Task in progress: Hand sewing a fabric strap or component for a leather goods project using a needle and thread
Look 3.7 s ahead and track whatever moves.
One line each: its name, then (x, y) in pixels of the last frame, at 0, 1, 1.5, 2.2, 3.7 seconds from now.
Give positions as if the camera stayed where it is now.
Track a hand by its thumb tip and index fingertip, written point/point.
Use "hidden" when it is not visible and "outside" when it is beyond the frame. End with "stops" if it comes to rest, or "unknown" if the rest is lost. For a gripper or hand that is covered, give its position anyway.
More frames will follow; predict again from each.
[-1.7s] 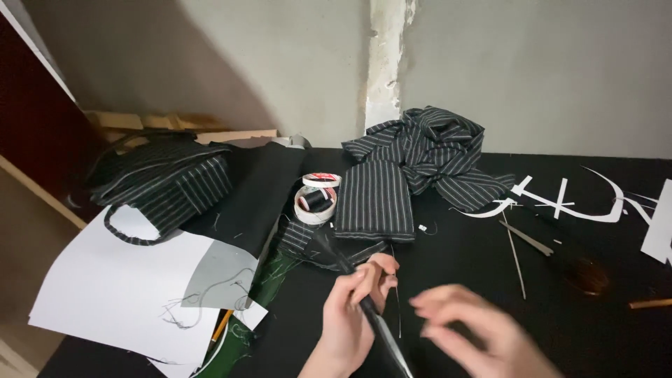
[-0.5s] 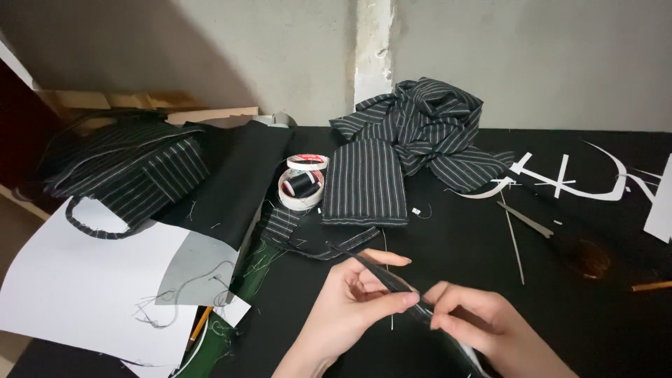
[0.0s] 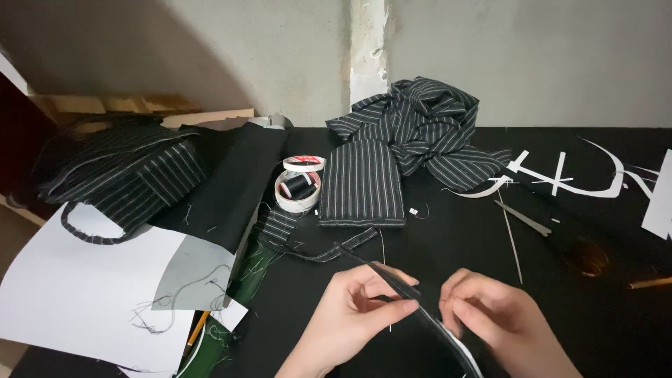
black pinstriped fabric strap: (419, 305) (420, 286) (420, 284) (417, 293) (428, 306)
left hand: (417, 306)/(414, 290) (420, 290)/(416, 286) (420, 289)/(412, 284) (420, 299)/(408, 289) (438, 315)/(431, 318)
right hand: (452, 304)/(443, 321) (435, 307)/(421, 287) (438, 309)/(428, 282) (442, 307)/(451, 329) (437, 302)/(437, 328)

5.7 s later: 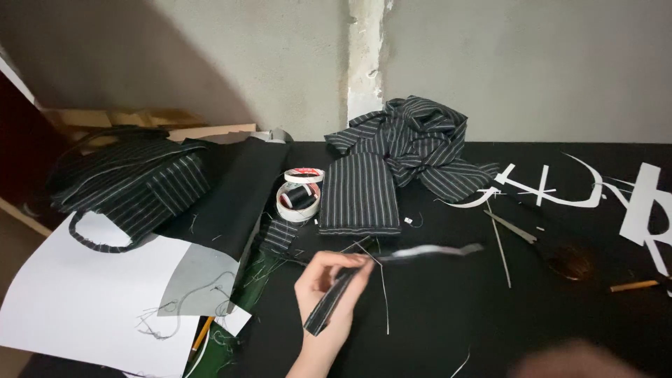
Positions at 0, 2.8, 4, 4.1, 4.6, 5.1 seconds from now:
black pinstriped fabric strap: (376, 259) (383, 297) (425, 299) (426, 299) (418, 306) (410, 303)
sewing needle with thread: hidden hidden (431, 287) (424, 289) (418, 294) (418, 300)
left hand: (370, 268)/(358, 264) (384, 301)/(374, 275) (307, 267)/(319, 257) (376, 297)/(371, 275) (409, 307)/(407, 304) (401, 304)/(403, 298)
right hand: (532, 377)/(514, 353) (580, 260)/(566, 257) (444, 290)/(438, 286) (437, 294)/(432, 291) (433, 297)/(428, 295) (437, 289)/(430, 296)

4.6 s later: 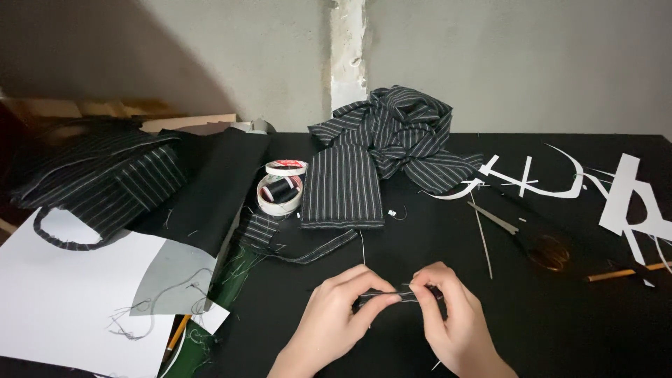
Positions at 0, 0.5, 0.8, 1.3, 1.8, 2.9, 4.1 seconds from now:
black pinstriped fabric strap: (405, 297) (398, 294) (391, 290) (395, 302) (394, 300) (391, 287) (400, 299)
sewing needle with thread: (406, 285) (406, 290) (405, 294) (405, 300) (402, 299) hidden hidden
left hand: (396, 299)/(394, 295) (388, 296)/(391, 290) (383, 290)/(380, 293) (390, 299)/(391, 302) (387, 296)/(383, 301) (383, 287)/(376, 292) (393, 295)/(398, 297)
right hand: (421, 288)/(416, 286) (425, 279)/(418, 287) (431, 280)/(414, 277) (415, 304)/(429, 325) (413, 305)/(422, 326) (402, 288)/(398, 296) (407, 289)/(399, 293)

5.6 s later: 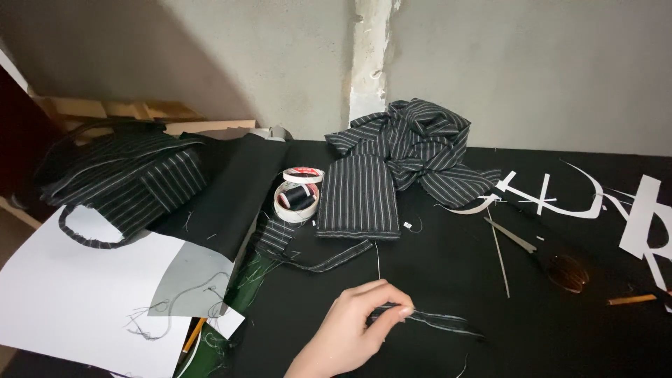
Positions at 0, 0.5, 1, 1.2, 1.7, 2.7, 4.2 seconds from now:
black pinstriped fabric strap: (412, 315) (411, 316) (415, 325) (423, 339) (411, 301) (409, 286) (405, 293)
sewing needle with thread: hidden hidden (658, 233) hidden hidden (425, 286) (406, 285)
left hand: (408, 309)/(412, 314) (407, 312)/(411, 317) (411, 321)/(413, 327) (418, 332)/(421, 334) (421, 328)/(427, 300) (406, 290)/(403, 283) (405, 296)/(403, 296)

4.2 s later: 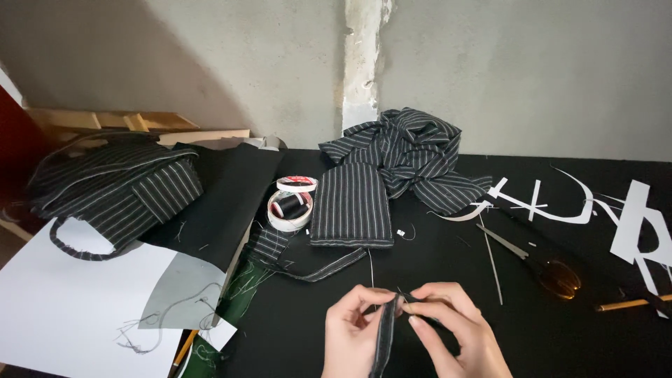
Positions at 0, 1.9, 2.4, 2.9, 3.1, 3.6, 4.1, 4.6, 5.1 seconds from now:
black pinstriped fabric strap: (400, 301) (398, 302) (393, 307) (390, 309) (406, 314) (423, 321) (419, 317) (406, 319) (410, 327)
sewing needle with thread: (401, 293) hidden hidden hidden hidden hidden hidden (453, 299) (422, 324)
left hand: (400, 304)/(398, 305) (396, 306)/(392, 301) (388, 308)/(381, 308) (388, 314)/(382, 283) (402, 322)/(399, 285) (361, 289)/(375, 277) (410, 324)/(411, 312) (400, 320)/(401, 318) (399, 326)/(399, 323)

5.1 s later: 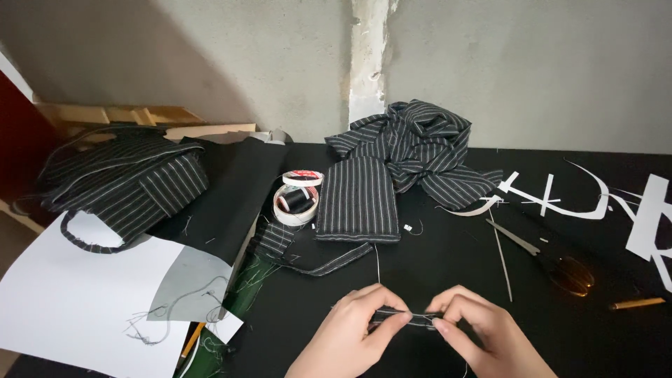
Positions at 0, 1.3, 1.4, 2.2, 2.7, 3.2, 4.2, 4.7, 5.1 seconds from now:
black pinstriped fabric strap: (416, 319) (411, 307) (411, 306) (426, 318) (431, 319) (423, 322) (429, 324) (435, 331) (431, 331)
sewing needle with thread: (428, 317) (416, 303) (413, 300) (421, 297) hidden hidden hidden hidden hidden
left hand: (405, 318)/(405, 316) (404, 309)/(403, 310) (401, 306)/(400, 308) (415, 318)/(418, 321) (415, 317)/(417, 321) (416, 318)/(417, 321) (426, 331)/(421, 320) (430, 334)/(423, 336) (418, 326)/(412, 332)
right hand: (437, 324)/(443, 340) (426, 313)/(418, 314) (423, 323)/(410, 312) (430, 303)/(432, 327) (536, 261)/(526, 268) (661, 250)/outside (444, 288)/(441, 296) (463, 286)/(458, 294) (467, 287)/(461, 294)

